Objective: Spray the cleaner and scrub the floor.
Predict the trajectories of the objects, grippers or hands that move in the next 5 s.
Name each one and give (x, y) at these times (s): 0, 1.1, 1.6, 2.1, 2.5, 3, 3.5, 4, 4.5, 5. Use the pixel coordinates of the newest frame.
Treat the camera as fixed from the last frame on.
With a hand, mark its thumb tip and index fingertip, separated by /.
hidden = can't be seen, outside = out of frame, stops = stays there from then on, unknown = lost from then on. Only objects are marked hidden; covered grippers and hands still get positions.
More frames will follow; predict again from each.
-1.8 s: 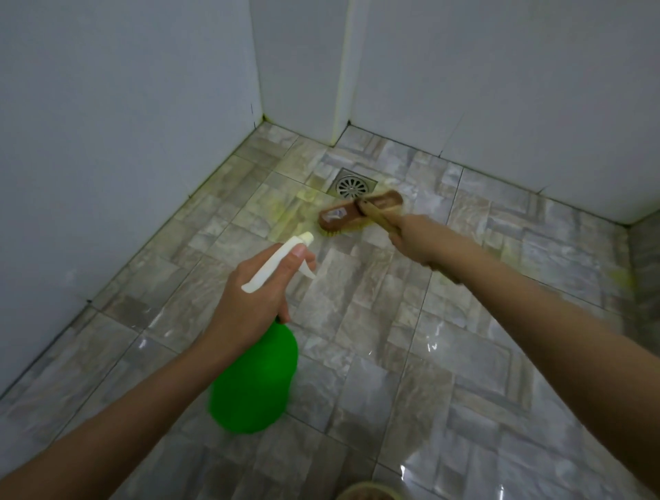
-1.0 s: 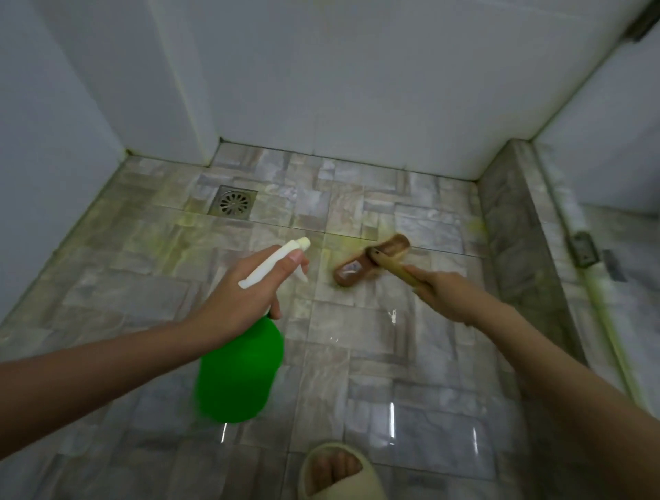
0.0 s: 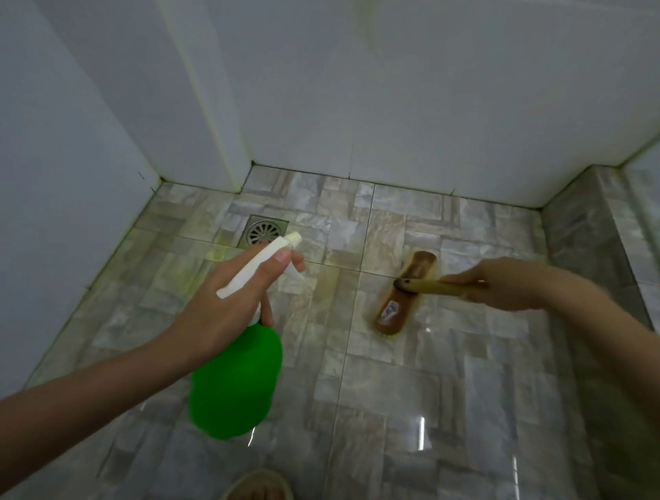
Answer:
green spray bottle with white trigger: (242, 357) (175, 337) (168, 340) (143, 326) (133, 334) (132, 335) (158, 329) (184, 318) (210, 314) (249, 312)
brown scrub brush with wooden handle: (410, 288) (295, 234) (291, 228) (270, 168) (268, 175) (270, 200) (299, 178) (326, 201) (360, 199) (402, 187)
left hand: (284, 244)/(305, 261) (179, 243)/(214, 252) (174, 239)/(204, 250) (136, 241)/(174, 244) (125, 244)/(162, 248) (122, 243)/(165, 253) (152, 233)/(190, 247) (188, 224)/(219, 238) (225, 223)/(249, 232) (273, 228)/(291, 239)
right hand: (458, 290)/(436, 275) (332, 246)/(320, 230) (323, 249)/(315, 231) (256, 196)/(262, 193) (274, 197)/(278, 193) (284, 220)/(273, 195) (309, 191)/(314, 187) (335, 223)/(330, 202) (369, 220)/(370, 210) (409, 197)/(407, 189)

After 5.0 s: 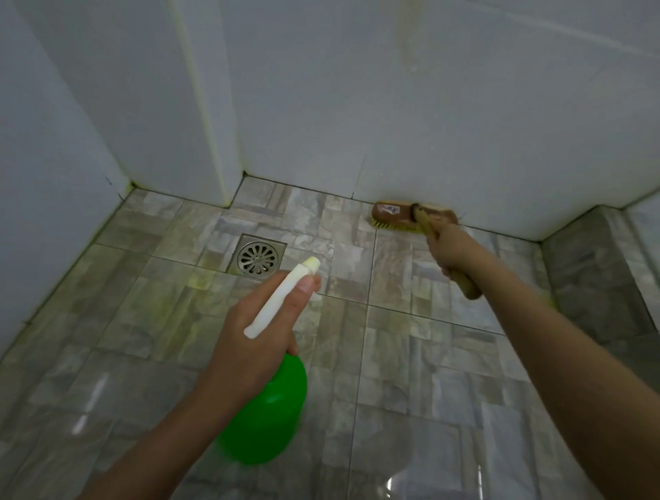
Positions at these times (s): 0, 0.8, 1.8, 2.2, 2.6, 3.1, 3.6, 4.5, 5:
green spray bottle with white trigger: (274, 387) (328, 368) (371, 375) (381, 388) (431, 350) (459, 356) (468, 353) (471, 351) (442, 335)
brown scrub brush with wooden handle: (420, 216) (480, 247) (526, 242) (533, 263) (560, 364) (564, 373) (564, 373) (561, 370) (542, 296)
left hand: (307, 275)/(323, 284) (356, 276)/(373, 282) (394, 290)/(411, 289) (419, 304)/(432, 308) (559, 294)/(531, 316) (567, 292)/(528, 319) (586, 294)/(540, 320) (592, 285)/(548, 307) (510, 239)/(507, 266)
right hand: (429, 229)/(424, 218) (495, 272)/(488, 265) (540, 263)/(540, 247) (546, 291)/(542, 268) (586, 425)/(584, 385) (591, 437)/(594, 397) (591, 437)/(592, 397) (587, 432)/(587, 390) (557, 333)/(555, 296)

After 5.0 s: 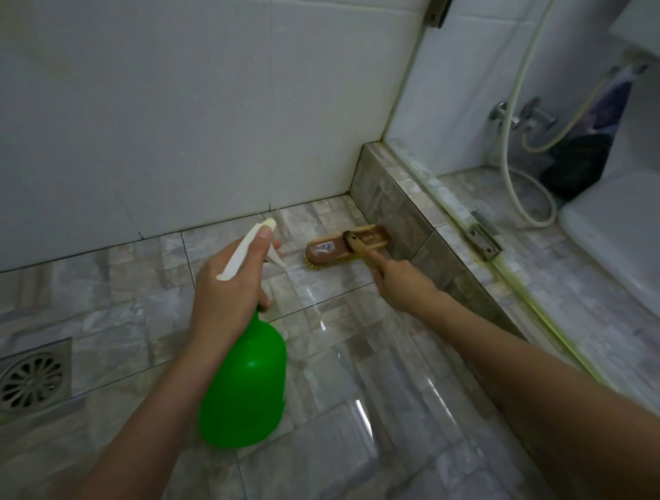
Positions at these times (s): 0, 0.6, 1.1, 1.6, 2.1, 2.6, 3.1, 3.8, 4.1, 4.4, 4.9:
green spray bottle with white trigger: (249, 355) (238, 360) (242, 354) (228, 370) (207, 377) (184, 402) (211, 460) outside outside outside outside
brown scrub brush with wooden handle: (354, 244) (360, 255) (343, 226) (341, 221) (333, 207) (337, 230) (380, 291) (419, 361) (349, 347) (311, 345) (195, 356)
left hand: (261, 223)/(282, 248) (255, 229)/(280, 252) (258, 221)/(283, 238) (245, 236)/(271, 251) (228, 247)/(252, 259) (200, 264)/(233, 271) (226, 309)/(255, 307) (301, 382)/(320, 377) (243, 384)/(269, 377) (138, 400)/(178, 387) outside/(7, 447)
right hand: (377, 269)/(363, 239) (382, 276)/(362, 246) (362, 247)/(344, 219) (358, 240)/(339, 211) (352, 228)/(335, 201) (355, 249)/(339, 224) (406, 325)/(389, 287) (464, 407)/(442, 363) (388, 379)/(370, 340) (357, 364)/(328, 337) (249, 358)/(217, 338)

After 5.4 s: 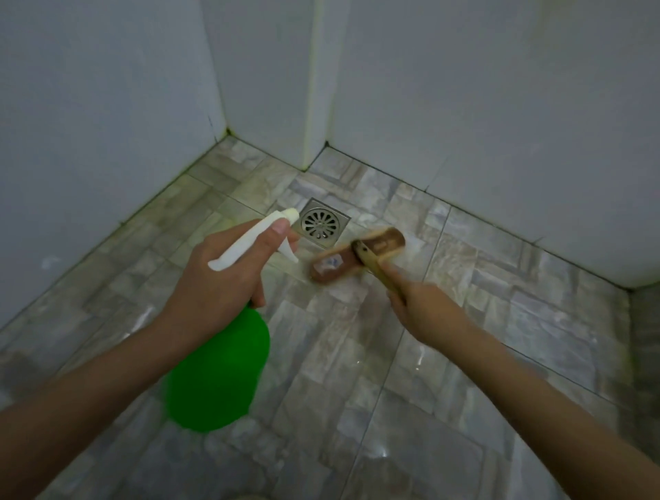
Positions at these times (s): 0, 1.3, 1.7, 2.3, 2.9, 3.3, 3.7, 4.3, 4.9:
green spray bottle with white trigger: (225, 344) (228, 336) (252, 310) (186, 288) (133, 299) (39, 323) (2, 326) outside outside
brown scrub brush with wooden handle: (364, 254) (447, 290) (416, 239) (357, 177) (317, 168) (241, 183) (216, 188) (191, 158) (244, 191)
left hand: (281, 215)/(301, 230) (273, 213)/(281, 227) (291, 192)/(311, 212) (221, 181)/(249, 198) (162, 180)/(198, 198) (53, 182)/(111, 201) (14, 177)/(74, 202) (3, 206)/(69, 224) (12, 189)/(78, 216)
right hand: (389, 288)/(375, 254) (458, 319)/(445, 276) (423, 273)/(419, 232) (353, 212)/(364, 184) (328, 196)/(321, 157) (264, 213)/(254, 184) (241, 189)/(225, 183) (227, 175)/(216, 158) (257, 185)/(265, 188)

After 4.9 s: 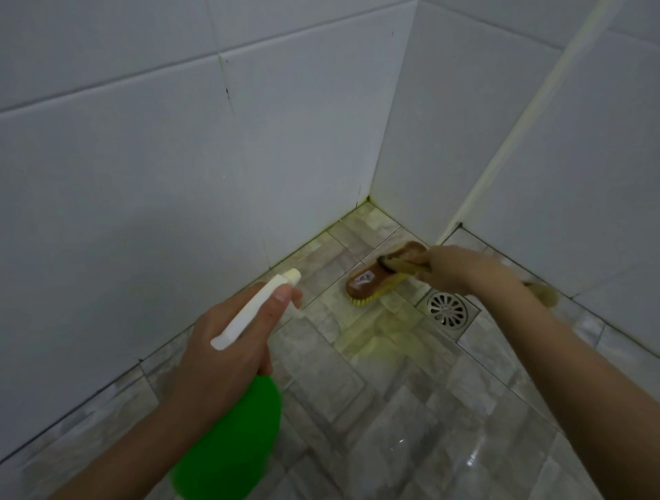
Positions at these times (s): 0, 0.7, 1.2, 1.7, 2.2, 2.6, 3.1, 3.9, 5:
green spray bottle with white trigger: (237, 413) (174, 460) outside outside (169, 472) (199, 434) (271, 400) (273, 403) outside
brown scrub brush with wooden handle: (390, 267) (321, 288) (282, 323) (297, 260) (301, 262) (360, 219) (379, 233) (390, 244) (369, 261)
left hand: (282, 277)/(302, 296) (210, 306)/(245, 316) (148, 344)/(197, 335) (178, 343)/(220, 345) (200, 323)/(243, 327) (220, 305)/(252, 319) (286, 298)/(310, 301) (297, 281)/(324, 289) (195, 353)/(238, 364)
right hand: (407, 266)/(408, 267) (355, 297)/(334, 283) (320, 349)/(303, 318) (330, 288)/(322, 268) (342, 284)/(326, 261) (377, 245)/(373, 224) (407, 252)/(397, 233) (408, 254)/(398, 241) (390, 275)/(383, 262)

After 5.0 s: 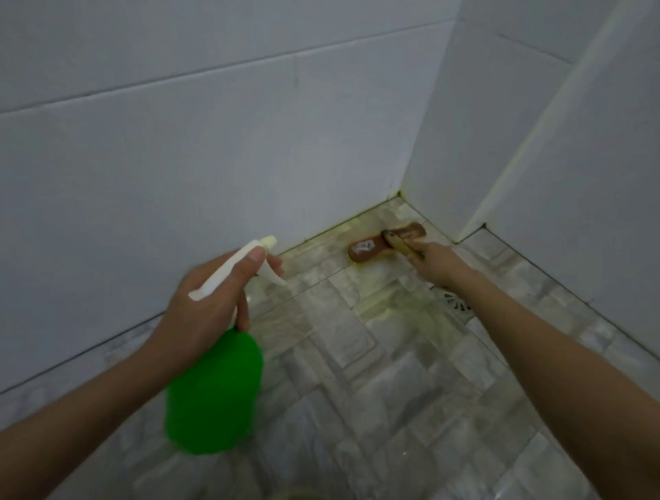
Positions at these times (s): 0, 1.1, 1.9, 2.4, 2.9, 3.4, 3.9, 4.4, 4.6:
green spray bottle with white trigger: (221, 366) (119, 382) (167, 344) (180, 343) (158, 354) (110, 381) (60, 430) (57, 439) (62, 432)
brown scrub brush with wooden handle: (391, 240) (358, 221) (357, 218) (351, 258) (310, 251) (285, 253) (246, 272) (232, 292) (303, 315)
left hand: (259, 243)/(283, 266) (132, 286)/(190, 306) (187, 248)/(223, 256) (201, 247)/(234, 254) (178, 261)/(215, 266) (134, 273)/(171, 274) (87, 300)/(132, 306) (86, 312)/(132, 321) (87, 305)/(125, 316)
right hand: (407, 253)/(404, 244) (378, 236)/(380, 226) (375, 235)/(372, 219) (370, 260)/(363, 248) (335, 266)/(326, 249) (300, 274)/(296, 251) (266, 293)/(256, 268) (263, 312)/(252, 288) (342, 328)/(323, 306)

